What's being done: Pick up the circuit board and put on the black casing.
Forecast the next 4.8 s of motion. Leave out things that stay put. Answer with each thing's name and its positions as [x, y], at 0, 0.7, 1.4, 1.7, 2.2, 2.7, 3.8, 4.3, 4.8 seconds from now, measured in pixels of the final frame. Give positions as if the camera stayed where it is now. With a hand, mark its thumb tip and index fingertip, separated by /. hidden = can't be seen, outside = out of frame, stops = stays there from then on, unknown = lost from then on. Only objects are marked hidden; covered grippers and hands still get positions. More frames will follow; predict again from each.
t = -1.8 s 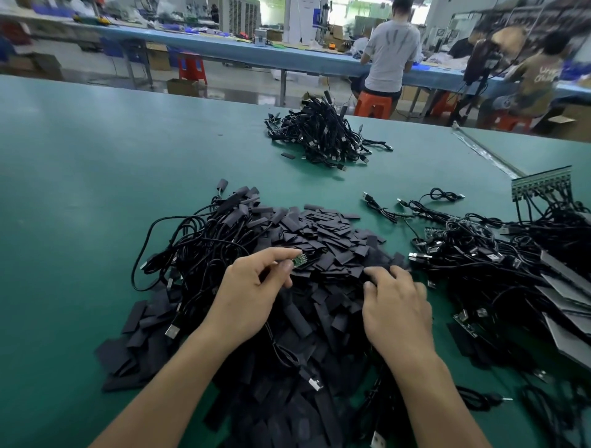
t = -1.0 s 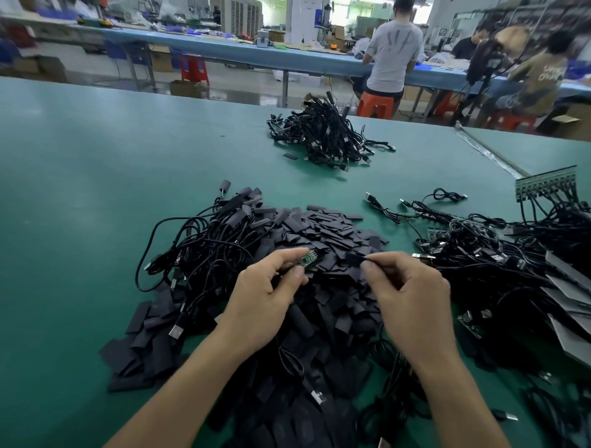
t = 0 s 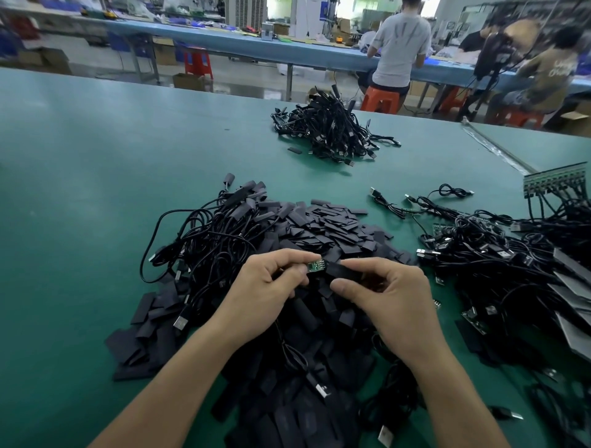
small green circuit board with black USB cable: [316, 266] [315, 265] [316, 267] [316, 270] [288, 246] [286, 253] [296, 251] [315, 269] [318, 278]
black sleeve casing: [343, 272] [330, 284] [331, 290] [333, 291] hidden hidden hidden hidden hidden
black sleeve casing: hidden hidden hidden hidden hidden [329, 267] [347, 280] [339, 276] [340, 280]
left hand: [301, 265]/[321, 255] [312, 274]/[322, 262] [315, 277]/[321, 265] [316, 280]/[321, 268] [294, 252]/[299, 259] [313, 268]/[308, 256] [284, 251]/[299, 269] [302, 264]/[318, 261] [307, 271]/[322, 272]
right hand: [329, 284]/[339, 263] [316, 294]/[317, 270] [311, 299]/[313, 277] [311, 296]/[315, 281] [324, 261]/[329, 247] [343, 264]/[339, 255] [322, 287]/[326, 268] [333, 284]/[335, 265] [330, 290]/[330, 269]

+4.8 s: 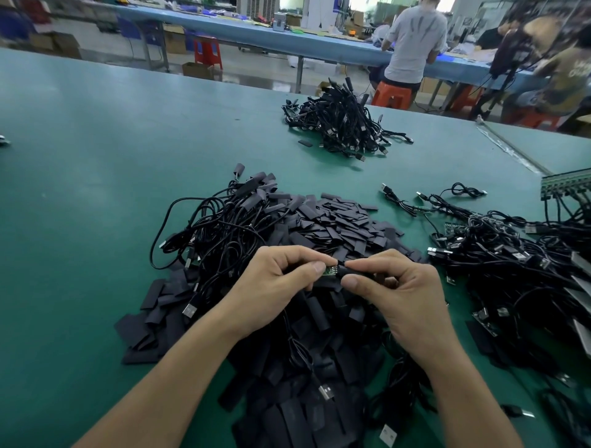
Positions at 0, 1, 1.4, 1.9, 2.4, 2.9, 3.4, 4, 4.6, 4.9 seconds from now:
small green circuit board with black USB cable: [330, 271] [332, 280] [330, 280] [329, 283] stops
black sleeve casing: [355, 273] [355, 285] [352, 288] [348, 286] [349, 283] [348, 283] [348, 283] [354, 285] [352, 281] [350, 281]
left hand: [319, 263]/[335, 265] [325, 274]/[329, 275] [325, 269]/[329, 273] [328, 276]/[323, 268] [315, 278]/[319, 278] [315, 279]/[314, 273] [315, 282]/[308, 270] [315, 283]/[311, 274] [321, 281]/[316, 270] [322, 285]/[317, 269]
right hand: [343, 283]/[344, 262] [337, 296]/[340, 275] [338, 307]/[338, 281] [327, 297]/[332, 275] [333, 295]/[335, 270] [332, 292]/[335, 267] [335, 294]/[335, 267] [335, 296]/[341, 272] [327, 295]/[337, 265] [329, 297]/[335, 267]

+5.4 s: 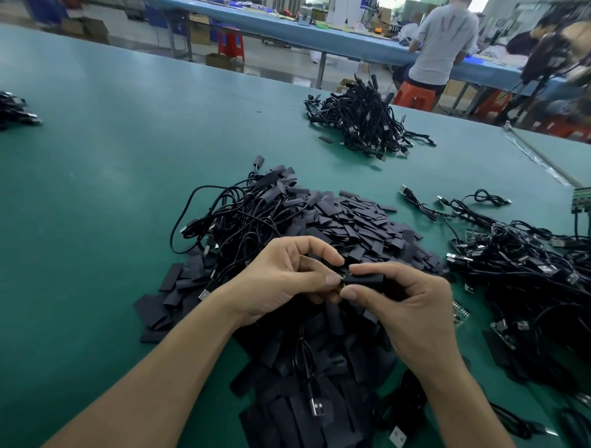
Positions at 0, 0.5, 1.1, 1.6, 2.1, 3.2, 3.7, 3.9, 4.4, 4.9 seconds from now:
small green circuit board with black USB cable: [344, 279] [342, 277] [340, 282] [337, 278] [336, 280] [339, 284] [338, 285] [337, 286] [337, 277] [333, 267]
black sleeve casing: [364, 280] [363, 277] [359, 284] [356, 284] [354, 285] [360, 288] [358, 288] [355, 290] [354, 280] [349, 266]
left hand: [340, 279]/[339, 265] [334, 278]/[329, 263] [333, 283]/[326, 264] [328, 277]/[325, 264] [328, 279]/[322, 265] [330, 285]/[319, 272] [330, 285]/[321, 271] [331, 284]/[321, 270] [330, 277]/[318, 263] [327, 269]/[310, 257]
right hand: [341, 292]/[351, 266] [341, 296]/[349, 261] [346, 295]/[348, 276] [345, 290]/[346, 272] [340, 291]/[344, 274] [339, 297]/[345, 278] [334, 296]/[341, 276] [332, 300]/[337, 278] [333, 291]/[343, 261] [351, 275]/[367, 246]

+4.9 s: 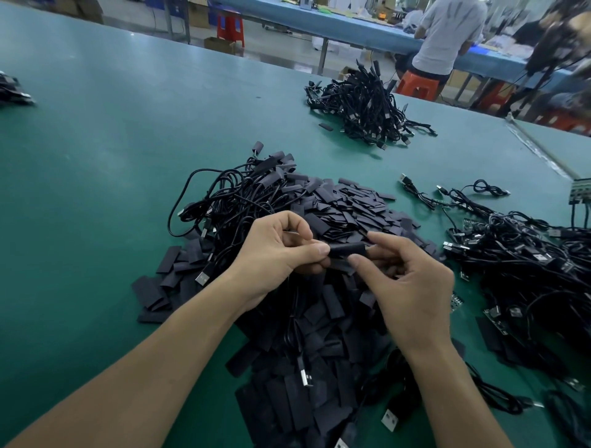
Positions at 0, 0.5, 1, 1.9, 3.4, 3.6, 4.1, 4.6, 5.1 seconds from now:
small green circuit board with black USB cable: [331, 250] [330, 249] [332, 250] [316, 199] hidden hidden hidden hidden hidden
black sleeve casing: [347, 249] [344, 245] [344, 245] [318, 198] hidden hidden hidden hidden hidden
small green circuit board with black USB cable: hidden hidden hidden [424, 236] [303, 154] [312, 200] [315, 216] [317, 219] [331, 234]
black sleeve casing: hidden hidden hidden hidden hidden hidden [390, 257] [386, 246] [359, 246]
left hand: [326, 252]/[309, 240] [325, 251]/[306, 240] [328, 251]/[313, 244] [346, 197]/[340, 188] [308, 155]/[311, 167] [315, 198]/[322, 202] [306, 223]/[314, 213] [308, 226]/[317, 219] [333, 245]/[335, 229]
right hand: [350, 258]/[366, 229] [349, 254]/[360, 235] [344, 257]/[353, 233] [416, 240]/[432, 227] [424, 288]/[431, 281] [400, 256]/[408, 243] [380, 256]/[388, 240] [377, 256]/[385, 231] [359, 256]/[369, 245]

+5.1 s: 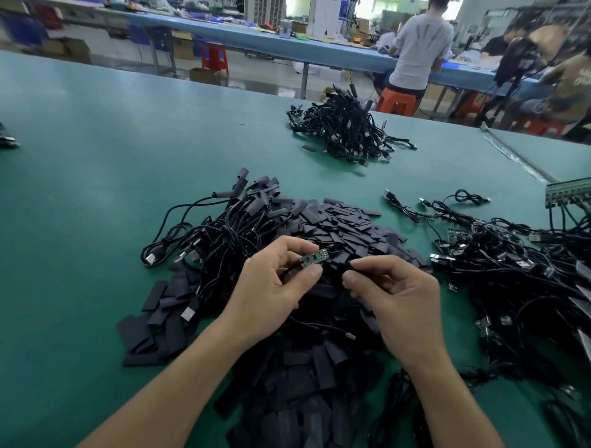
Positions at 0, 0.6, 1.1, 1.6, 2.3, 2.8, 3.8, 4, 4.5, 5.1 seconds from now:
small green circuit board with black USB cable: [314, 258] [315, 259] [313, 262] [300, 250] [302, 252] [307, 255] [310, 260] [308, 259] [291, 248] [305, 257]
black sleeve casing: [342, 268] [337, 279] [342, 289] hidden hidden hidden hidden hidden hidden hidden
black sleeve casing: hidden hidden hidden hidden [361, 263] [335, 270] [340, 288] [341, 290] hidden hidden
left hand: [316, 268]/[318, 252] [319, 273]/[319, 255] [318, 279]/[318, 257] [310, 266]/[306, 244] [321, 276]/[311, 246] [324, 278]/[318, 252] [321, 282]/[318, 256] [321, 280]/[316, 256] [310, 263]/[303, 241] [319, 280]/[316, 254]
right hand: [343, 277]/[350, 266] [317, 288]/[325, 265] [316, 292]/[317, 272] [339, 299]/[346, 284] [365, 270]/[363, 254] [343, 269]/[339, 259] [312, 296]/[320, 271] [310, 299]/[320, 275] [348, 292]/[353, 265] [314, 296]/[319, 275]

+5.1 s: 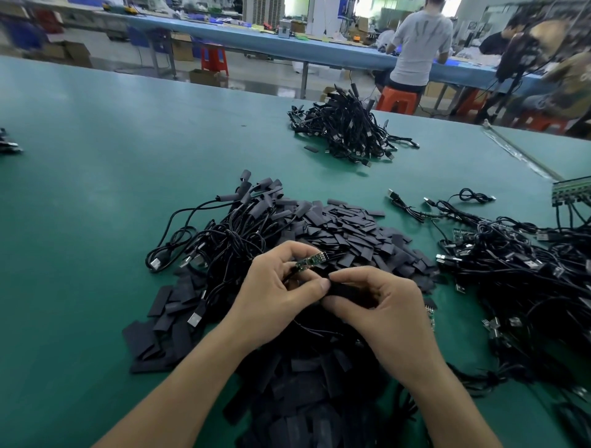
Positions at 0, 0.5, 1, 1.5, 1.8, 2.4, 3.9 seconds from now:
small green circuit board with black USB cable: [311, 261] [312, 259] [292, 249] [304, 257] [306, 257] [314, 261] [307, 256]
black sleeve casing: hidden hidden hidden [339, 285] [353, 273] [340, 284] [349, 290]
left hand: [326, 284]/[322, 258] [326, 283]/[321, 258] [302, 269]/[303, 246] [322, 280]/[318, 258] [327, 285]/[319, 259] [329, 287]/[328, 268] [326, 282]/[323, 264]
right hand: [321, 301]/[326, 280] [324, 296]/[329, 276] [339, 299]/[363, 279] [349, 285]/[349, 279] [364, 273]/[361, 279] [330, 300]/[329, 258] [328, 298]/[328, 272]

